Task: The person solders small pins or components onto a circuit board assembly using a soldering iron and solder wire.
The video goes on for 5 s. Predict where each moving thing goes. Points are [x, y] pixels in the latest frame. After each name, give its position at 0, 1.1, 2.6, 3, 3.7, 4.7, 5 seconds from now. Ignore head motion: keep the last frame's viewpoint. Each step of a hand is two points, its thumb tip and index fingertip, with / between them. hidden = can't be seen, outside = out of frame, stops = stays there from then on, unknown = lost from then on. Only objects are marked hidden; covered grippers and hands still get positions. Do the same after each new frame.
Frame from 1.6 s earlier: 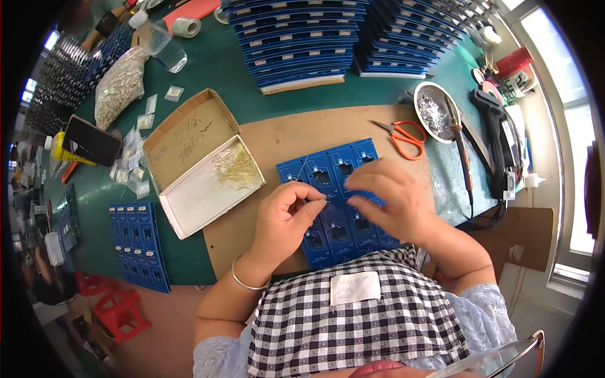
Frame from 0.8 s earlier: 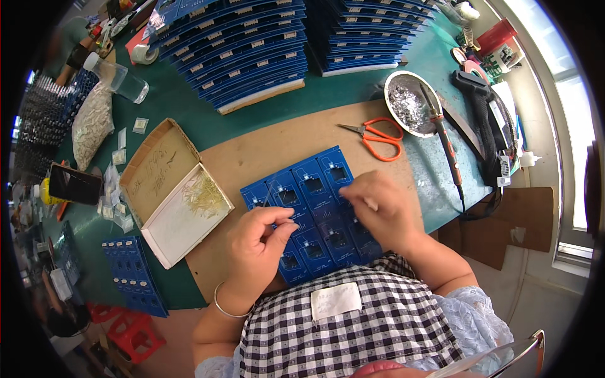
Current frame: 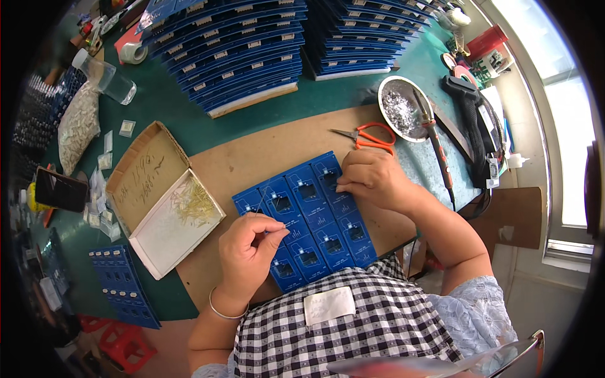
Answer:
thin solder wire: [260, 203] [274, 205] hidden hidden [139, 206] hidden hidden
left hand: [285, 229]/[276, 227] [291, 238]/[290, 227] [202, 215]/[196, 197] [154, 224]/[148, 207] [159, 224]/[153, 212] [187, 198]/[184, 196] [179, 200]/[178, 196]
right hand: [341, 190]/[348, 183] [344, 223]/[337, 187] [356, 176]/[351, 169] [346, 181]/[332, 171] [352, 186]/[336, 177] [350, 198]/[341, 180] [358, 196]/[351, 181]

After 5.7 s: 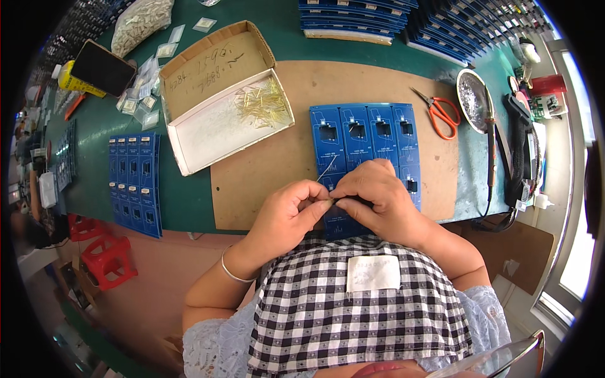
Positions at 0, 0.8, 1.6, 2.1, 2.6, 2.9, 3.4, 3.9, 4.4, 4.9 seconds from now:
thin solder wire: [326, 169] [317, 163] [328, 172] [335, 172] [328, 176] [327, 175] [324, 176] [328, 177] [342, 174] [346, 176]
small gold pin: [334, 200] [340, 188] [334, 196] [331, 201] [337, 194] [337, 193] [336, 195] [338, 195] [367, 188] [362, 185]
left hand: [328, 206]/[326, 204] [307, 196]/[315, 181] [318, 199]/[324, 187] [327, 206]/[329, 186] [322, 203]/[324, 195] [321, 203]/[322, 196] [321, 202]/[320, 196] [323, 202]/[323, 196] [325, 202]/[337, 192] [327, 197]/[331, 193]
right hand: [346, 201]/[341, 194] [350, 186]/[351, 183] [357, 202]/[346, 189] [338, 204]/[338, 200] [350, 191]/[356, 188] [349, 190]/[355, 187] [347, 194]/[348, 187] [350, 197]/[352, 189] [383, 189]/[388, 187] [374, 187]/[377, 183]

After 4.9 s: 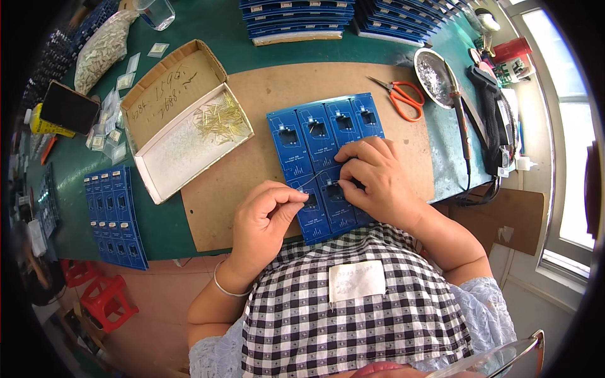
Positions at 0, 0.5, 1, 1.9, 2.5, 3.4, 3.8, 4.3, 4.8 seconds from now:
left hand: [299, 201]/[301, 197] [300, 201]/[308, 191] [303, 200]/[309, 188] [315, 205]/[314, 189] [308, 200]/[316, 191] [315, 194]/[313, 194] [330, 202]/[323, 200] [320, 200]/[314, 196] [317, 198]/[312, 197]
right hand: [345, 183]/[348, 178] [345, 183]/[347, 177] [352, 192]/[341, 181] [328, 200]/[327, 194] [348, 185]/[349, 181] [337, 208]/[335, 191] [338, 197]/[339, 195] [371, 180]/[373, 176] [369, 179]/[371, 175]

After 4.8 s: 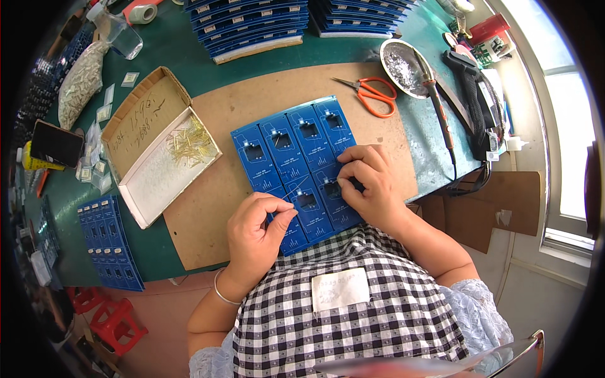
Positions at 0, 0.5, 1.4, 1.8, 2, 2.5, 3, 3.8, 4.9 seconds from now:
thin solder wire: [294, 189] [296, 188] [296, 190] [291, 188] [280, 181] [233, 210] [195, 234] [198, 233] [177, 225]
left hand: [290, 209]/[285, 208] [292, 209]/[286, 208] [294, 215]/[285, 212] [289, 210]/[282, 207] [282, 205]/[274, 202] [304, 206]/[299, 210] [177, 156]/[178, 143] [179, 154]/[179, 152] [177, 152]/[180, 145]
right hand: [344, 183]/[345, 179] [340, 182]/[342, 177] [336, 220]/[338, 176] [339, 213]/[341, 170] [333, 219]/[333, 184] [307, 214]/[309, 206] [353, 167]/[355, 165] [342, 182]/[344, 177] [347, 198]/[341, 182]

